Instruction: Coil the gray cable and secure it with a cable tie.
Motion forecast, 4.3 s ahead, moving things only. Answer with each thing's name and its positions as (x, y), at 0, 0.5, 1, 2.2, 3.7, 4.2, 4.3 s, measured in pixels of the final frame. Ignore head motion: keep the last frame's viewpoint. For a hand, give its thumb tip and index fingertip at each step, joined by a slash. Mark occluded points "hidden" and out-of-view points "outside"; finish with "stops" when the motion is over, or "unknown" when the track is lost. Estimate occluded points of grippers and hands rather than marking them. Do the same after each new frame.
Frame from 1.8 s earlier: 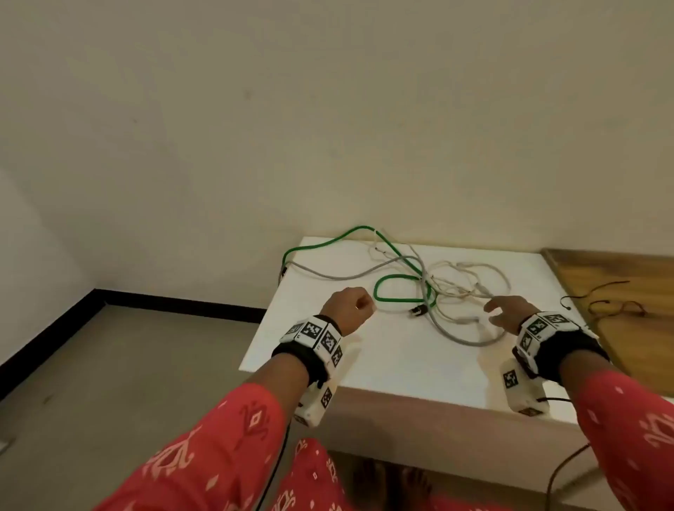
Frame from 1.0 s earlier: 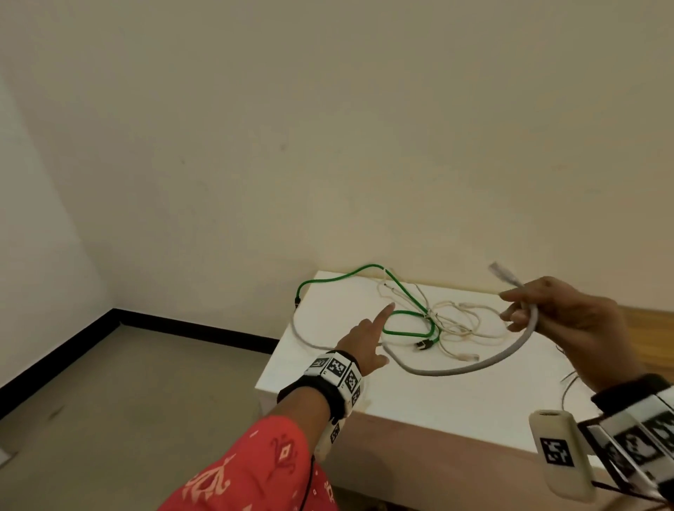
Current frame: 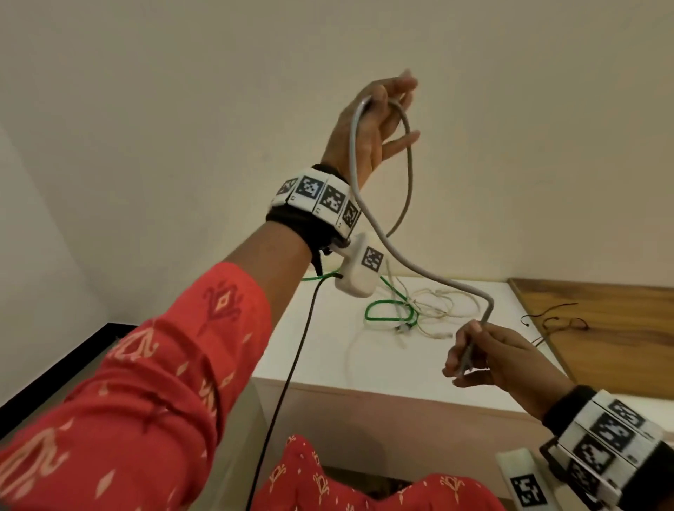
gray cable: (355, 179) (423, 396) (447, 383) (426, 344) (404, 444) (414, 385) (413, 387)
left hand: (386, 94)/(412, 92) (349, 296)/(357, 301) (406, 342)/(410, 363) (402, 394)/(415, 354) (442, 410)/(411, 389) (413, 386)/(415, 383) (411, 380)/(410, 383)
right hand: (466, 320)/(456, 347) (438, 352)/(444, 381) (488, 334)/(492, 366) (470, 339)/(455, 348) (421, 382)/(430, 409) (432, 370)/(439, 408) (434, 374)/(435, 411)

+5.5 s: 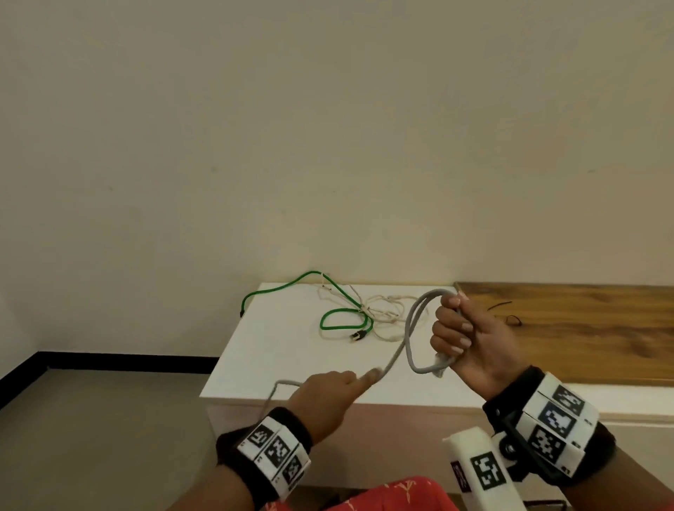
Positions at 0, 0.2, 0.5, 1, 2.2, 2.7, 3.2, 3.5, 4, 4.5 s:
gray cable: (411, 332) (417, 346) (393, 338) (386, 396) (435, 334) (435, 369) (425, 374) (420, 398) (391, 428) (392, 413)
left hand: (343, 384)/(380, 350) (353, 421)/(378, 402) (417, 418)/(402, 398) (396, 396)/(382, 372) (316, 377)/(336, 372) (358, 399)/(367, 407) (347, 424)/(359, 425) (403, 423)/(399, 419) (385, 358)/(373, 365) (365, 361)/(370, 374)
right hand: (451, 293)/(451, 306) (441, 299)/(436, 317) (389, 341)/(391, 366) (374, 368)/(384, 407) (471, 295)/(474, 312) (431, 315)/(433, 341) (424, 325)/(425, 350) (392, 351)/(392, 385) (383, 355)/(372, 399) (378, 361)/(369, 381)

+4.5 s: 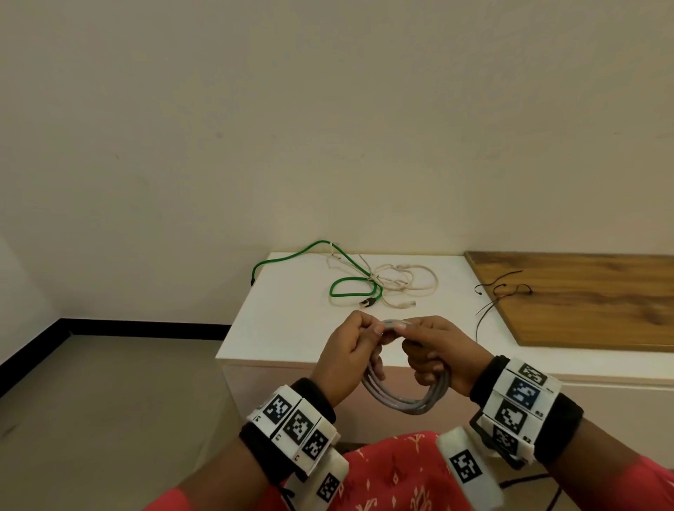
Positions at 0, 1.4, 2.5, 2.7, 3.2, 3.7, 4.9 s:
gray cable: (404, 371) (388, 323) (388, 322) (385, 320) (376, 323) (371, 324) (368, 336)
black cable tie: (497, 278) (497, 278) (497, 278) (468, 274) (432, 298) (418, 301) (388, 351)
left hand: (378, 322)/(383, 334) (368, 300)/(378, 306) (368, 305)/(378, 309) (365, 304)/(377, 308) (356, 305)/(367, 309) (353, 308)/(364, 311) (357, 319)/(365, 326)
right hand: (391, 321)/(381, 341) (516, 313)/(513, 314) (480, 291)/(479, 294) (478, 273)/(461, 272) (443, 296)/(437, 294) (424, 300)/(422, 302) (368, 328)/(362, 323)

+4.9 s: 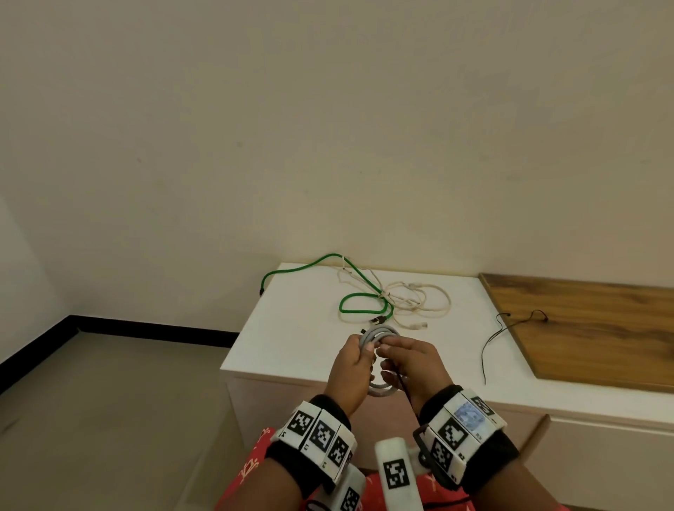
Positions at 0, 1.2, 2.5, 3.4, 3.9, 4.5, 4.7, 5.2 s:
gray cable: (379, 360) (390, 382) (416, 403) (435, 418) (437, 432) (439, 444) (437, 436) (422, 469)
black cable tie: (401, 379) (395, 374) (418, 393) (433, 373) (456, 346) (435, 326) (441, 320) (388, 329)
left hand: (368, 341)/(377, 350) (369, 346)/(377, 338) (402, 371)/(413, 358) (417, 378)/(424, 371) (412, 386)/(423, 394) (412, 388)/(433, 385) (414, 384)/(427, 386) (385, 387)/(410, 383)
right hand: (380, 351)/(374, 346) (401, 362)/(401, 369) (411, 352)/(412, 349) (423, 335)/(432, 347) (479, 281)/(483, 291) (420, 340)/(429, 353) (426, 331)/(434, 345) (400, 375)/(400, 381)

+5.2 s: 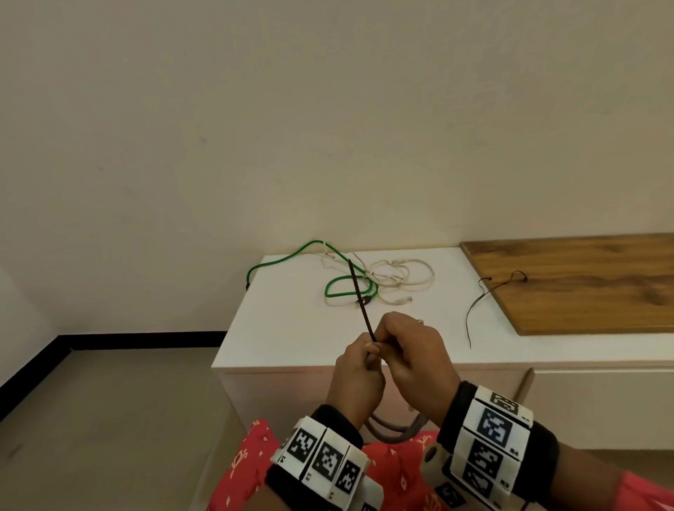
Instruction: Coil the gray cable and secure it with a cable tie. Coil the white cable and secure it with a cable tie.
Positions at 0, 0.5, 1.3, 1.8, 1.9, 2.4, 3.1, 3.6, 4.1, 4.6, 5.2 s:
gray cable: (395, 427) (365, 370) (273, 329) (269, 337) stops
white cable: (391, 274) (391, 274) (391, 274) (391, 274) (391, 274) (391, 274) (388, 238) (354, 300) (379, 352) (379, 340) (396, 405)
black cable tie: (361, 303) (350, 330) (250, 282) (245, 303) stops
left hand: (367, 359)/(389, 353) (343, 342)/(356, 340) (259, 320)/(261, 316) (248, 339)/(249, 331) (250, 330)/(249, 322) (290, 302)/(293, 295) (315, 294)/(319, 286) (351, 275)/(361, 280) (359, 298)/(357, 293) (357, 284)/(369, 299) (370, 297)/(374, 306)
right hand: (376, 346)/(376, 351) (369, 326)/(372, 307) (303, 334)/(307, 326) (304, 342)/(301, 332) (313, 333)/(310, 325) (383, 285)/(373, 282) (399, 217)/(395, 220) (399, 274)/(392, 268) (429, 295)/(429, 309) (391, 291)/(385, 312) (421, 245)/(420, 240)

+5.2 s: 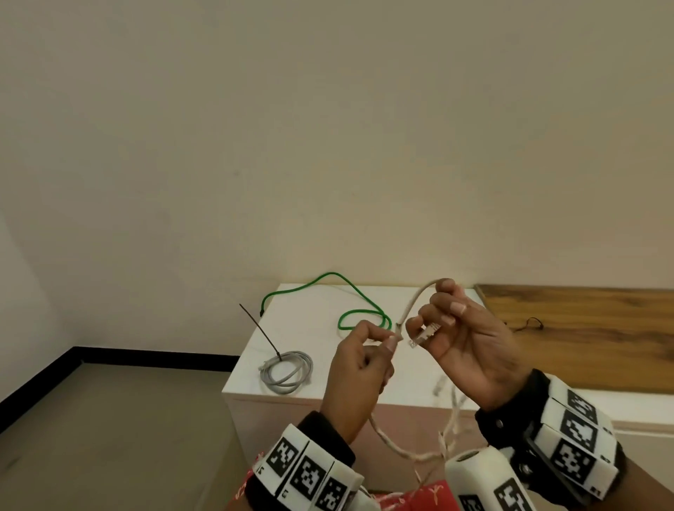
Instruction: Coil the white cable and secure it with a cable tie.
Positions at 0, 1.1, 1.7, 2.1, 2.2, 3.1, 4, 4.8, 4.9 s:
white cable: (411, 448) (342, 452) (355, 432) (394, 475) (395, 475) (375, 378) (341, 295) (394, 347) (404, 358)
left hand: (390, 335)/(393, 344) (376, 353)/(360, 367) (376, 381)/(382, 395) (382, 475)/(404, 406) (372, 463)/(398, 410) (353, 364)/(331, 374) (171, 458)/(164, 458) (360, 379)/(363, 399) (372, 394)/(379, 403)
right hand: (441, 288)/(442, 285) (393, 352)/(414, 384) (446, 285)/(446, 284) (448, 295)/(429, 304) (425, 310)/(412, 323) (402, 354)/(430, 385) (451, 305)/(483, 333) (466, 287)/(466, 300) (468, 279)/(465, 286)

